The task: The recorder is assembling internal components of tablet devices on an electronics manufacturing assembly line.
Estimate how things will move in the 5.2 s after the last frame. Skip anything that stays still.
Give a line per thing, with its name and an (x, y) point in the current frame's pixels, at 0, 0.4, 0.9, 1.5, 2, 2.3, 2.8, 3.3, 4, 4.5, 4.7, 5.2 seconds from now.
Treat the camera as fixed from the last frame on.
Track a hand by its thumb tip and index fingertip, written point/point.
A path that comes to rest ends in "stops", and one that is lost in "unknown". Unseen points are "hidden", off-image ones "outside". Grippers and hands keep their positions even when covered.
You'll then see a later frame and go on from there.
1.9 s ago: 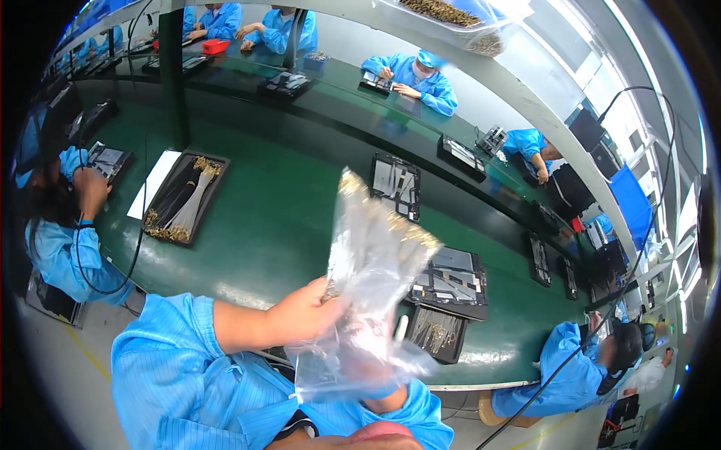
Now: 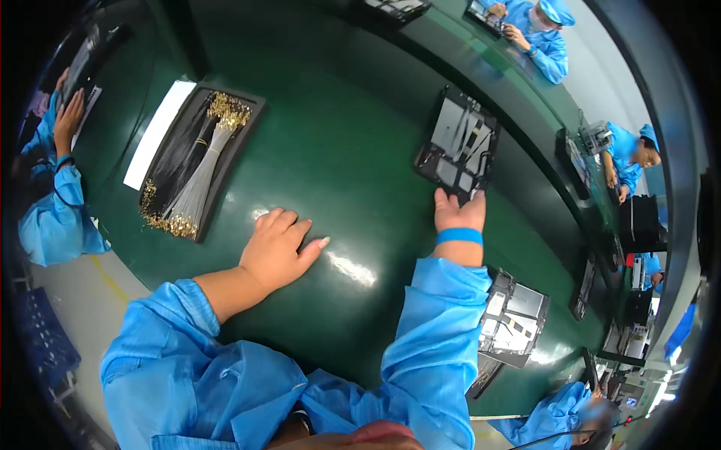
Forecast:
open tablet chassis: (457, 142) (446, 126) (371, 234) (359, 272) (359, 274) (367, 282) stops
white pen-shaped tool: (442, 367) (442, 367) (442, 367) (442, 367) (442, 367) (442, 367) (430, 361) (421, 373) (417, 364) (415, 390) (419, 386) (329, 367)
bundle of grey cables: (205, 171) (205, 171) (205, 171) (205, 171) (205, 171) (205, 171) (205, 171) (222, 133) (216, 201) (446, 336) (453, 323) (453, 323)
left hand: (315, 242)/(304, 223) (322, 243)/(307, 224) (325, 250)/(342, 241) (302, 205)/(283, 181) (290, 230)/(285, 214) (299, 236)/(294, 220) (298, 215)/(282, 200) (223, 143)/(213, 142) (216, 142)/(224, 147) (445, 327)/(426, 318) (399, 283)/(385, 264) (172, 178)/(168, 167)
right hand: (483, 188)/(472, 189) (458, 161)/(447, 167) (353, 305)/(326, 301) (427, 383)/(429, 372) (416, 402)/(417, 392) (429, 383)/(435, 374) (423, 359)/(441, 346) (420, 366)/(437, 354) (410, 359)/(429, 348) (415, 382)/(428, 368) (423, 380)/(434, 364) (318, 366)/(325, 346)

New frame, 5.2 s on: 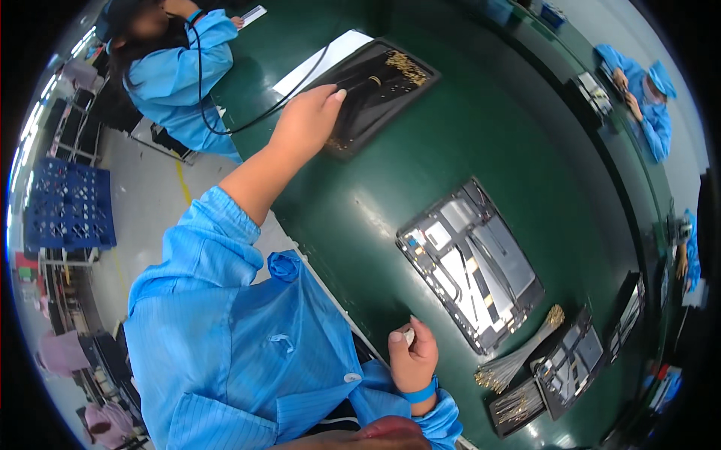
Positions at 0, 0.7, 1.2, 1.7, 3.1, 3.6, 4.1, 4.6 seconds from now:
white pen-shaped tool: (407, 339) hidden hidden (378, 107) (395, 159) (417, 154) hidden hidden
bundle of black cables: (360, 92) (356, 85) (349, 73) (342, 111) (327, 153) (306, 147) (347, 84) (357, 82)
yellow rubber band: (375, 81) (372, 67) (353, 33) (355, 90) (401, 130) hidden hidden hidden
left hand: (342, 94)/(335, 88) (368, 81)/(357, 89) (350, 43)/(367, 55) (362, 128)/(373, 117) (334, 165)/(332, 167) (307, 162)/(294, 172) (349, 90)/(340, 89) (360, 90)/(353, 83)
right hand: (390, 337)/(409, 318) (400, 305)/(408, 292) (362, 92)/(364, 91) (353, 99)/(365, 99) (397, 96)/(393, 104) (425, 98)/(419, 108) (390, 89)/(395, 93) (379, 106)/(380, 103)

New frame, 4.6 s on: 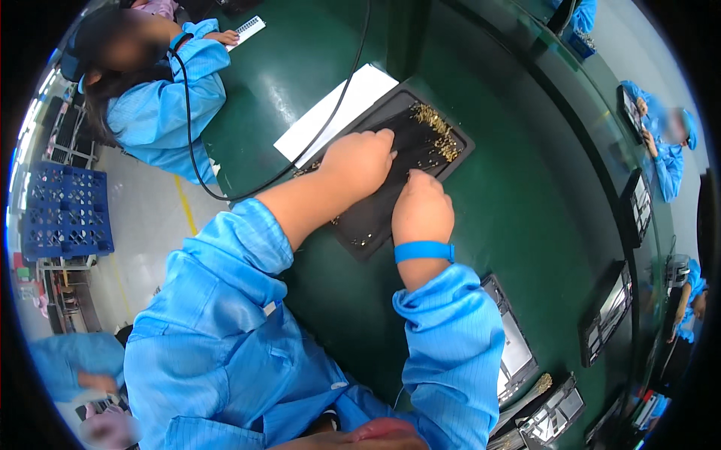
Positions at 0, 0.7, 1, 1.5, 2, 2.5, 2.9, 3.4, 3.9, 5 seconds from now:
open tablet chassis: (608, 312) (608, 312) (608, 312) (608, 312) (608, 312) (604, 308) (604, 282) (603, 383) (557, 429) (555, 422)
white pen-shaped tool: hidden (434, 235) (412, 295) (448, 388) (468, 443) hidden hidden hidden hidden hidden
bundle of black cables: (389, 144) (382, 157) stops
left hand: (392, 156)/(382, 141) (352, 160)/(334, 137) (304, 171)/(273, 153) (339, 148)/(307, 127) (468, 260)/(448, 210) (584, 298)/(558, 275) (586, 247)/(576, 252) (605, 341)/(606, 333) (568, 390)/(564, 370) (374, 163)/(365, 153)
right hand: (414, 183)/(415, 175) (447, 180)/(448, 174) (413, 236)/(422, 227) (421, 359)/(419, 342) (497, 435)/(503, 423) outside outside outside outside (460, 415)/(468, 403)

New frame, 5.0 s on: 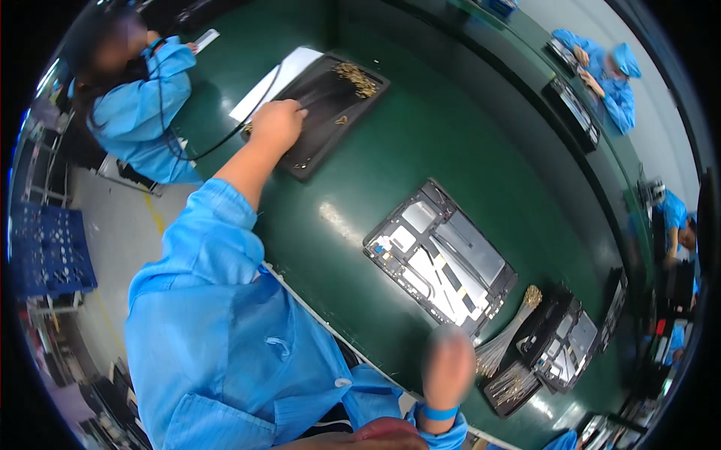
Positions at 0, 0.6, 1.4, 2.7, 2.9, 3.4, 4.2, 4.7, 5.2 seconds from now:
white pen-shaped tool: hidden hidden (417, 335) (430, 321) (432, 319) (427, 289) (425, 279) (434, 278) (425, 289)
left hand: (303, 111)/(296, 108) (300, 136)/(301, 126) (343, 256)/(356, 246) (374, 312)/(382, 306) (388, 281)/(397, 274) (386, 279)/(395, 272) (386, 278)/(392, 269) (365, 213)/(361, 218) (378, 275)/(377, 280)
right hand: (444, 346)/(451, 334) (418, 311)/(419, 301) (434, 292)/(415, 286) (407, 306)/(394, 316) (466, 283)/(453, 279) (455, 291)/(458, 278) (446, 257)/(442, 257) (474, 259)/(458, 255) (431, 248)/(426, 247)

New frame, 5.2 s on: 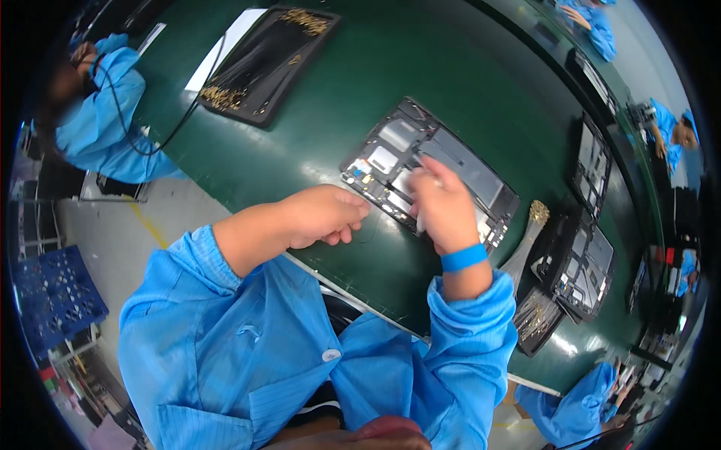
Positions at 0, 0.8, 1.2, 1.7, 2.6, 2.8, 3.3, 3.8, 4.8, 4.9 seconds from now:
open tablet chassis: (431, 178) (431, 178) (431, 178) (431, 178) (431, 178) (431, 178) (430, 178) (438, 126) outside outside
open tablet chassis: (593, 165) (593, 165) (593, 165) (593, 165) (593, 165) (593, 165) (593, 165) (593, 165) (541, 80) (550, 83)
white pen-shaped tool: (420, 219) hidden hidden (436, 318) (464, 259) (460, 257) (449, 252) (438, 247) hidden hidden
left hand: (366, 212)/(368, 219) (355, 185)/(358, 202) (371, 260)/(378, 241) (406, 278)/(420, 272) (414, 251)/(429, 243) (419, 250)/(427, 242) (369, 143)/(358, 150) (429, 161)/(435, 178) (509, 75)/(506, 84) (517, 78)/(515, 83)
right hand: (418, 171)/(414, 175) (485, 307)/(486, 308) (447, 342)/(447, 341) (447, 289)/(440, 283) (482, 258)/(484, 248) (449, 236)/(454, 234) (495, 252)/(487, 251) (464, 198)/(435, 205) (413, 255)/(404, 244) (413, 256)/(405, 245)

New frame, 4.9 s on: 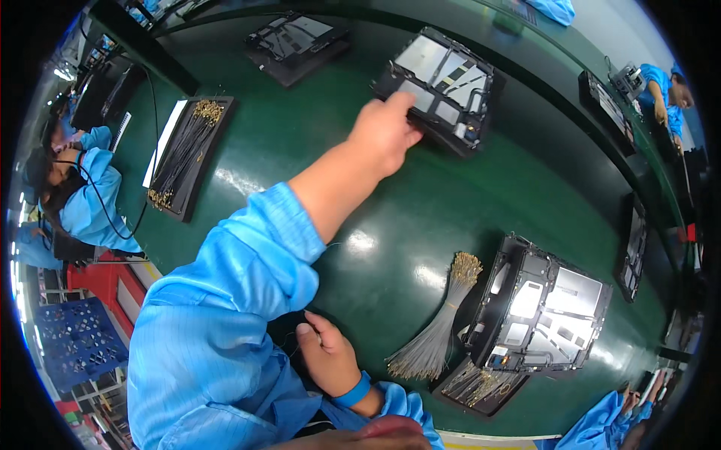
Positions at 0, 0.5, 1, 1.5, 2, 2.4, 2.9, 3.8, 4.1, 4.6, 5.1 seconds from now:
open tablet chassis: (439, 87) (315, 270) stops
white pen-shaped tool: hidden hidden hidden hidden (284, 339) (303, 349) (270, 328) (298, 313) (284, 310) (291, 301) (298, 292)
left hand: (408, 97)/(414, 103) (238, 170)/(237, 166) (187, 152)/(187, 158) (168, 166)/(172, 165) (173, 211)/(173, 204) (171, 177)/(172, 177) (179, 253)/(174, 247) (270, 301)/(273, 294) (265, 301)/(272, 294) (260, 303)/(268, 294) (229, 252)/(240, 257)
right hand: (300, 329)/(304, 315) (273, 357)/(279, 341) (289, 337)/(298, 326) (290, 318)/(298, 311) (271, 295)/(288, 281) (296, 305)/(310, 293) (254, 276)/(270, 261) (315, 310)/(335, 288) (298, 310)/(313, 293) (254, 293)/(262, 291) (317, 276)/(319, 267)

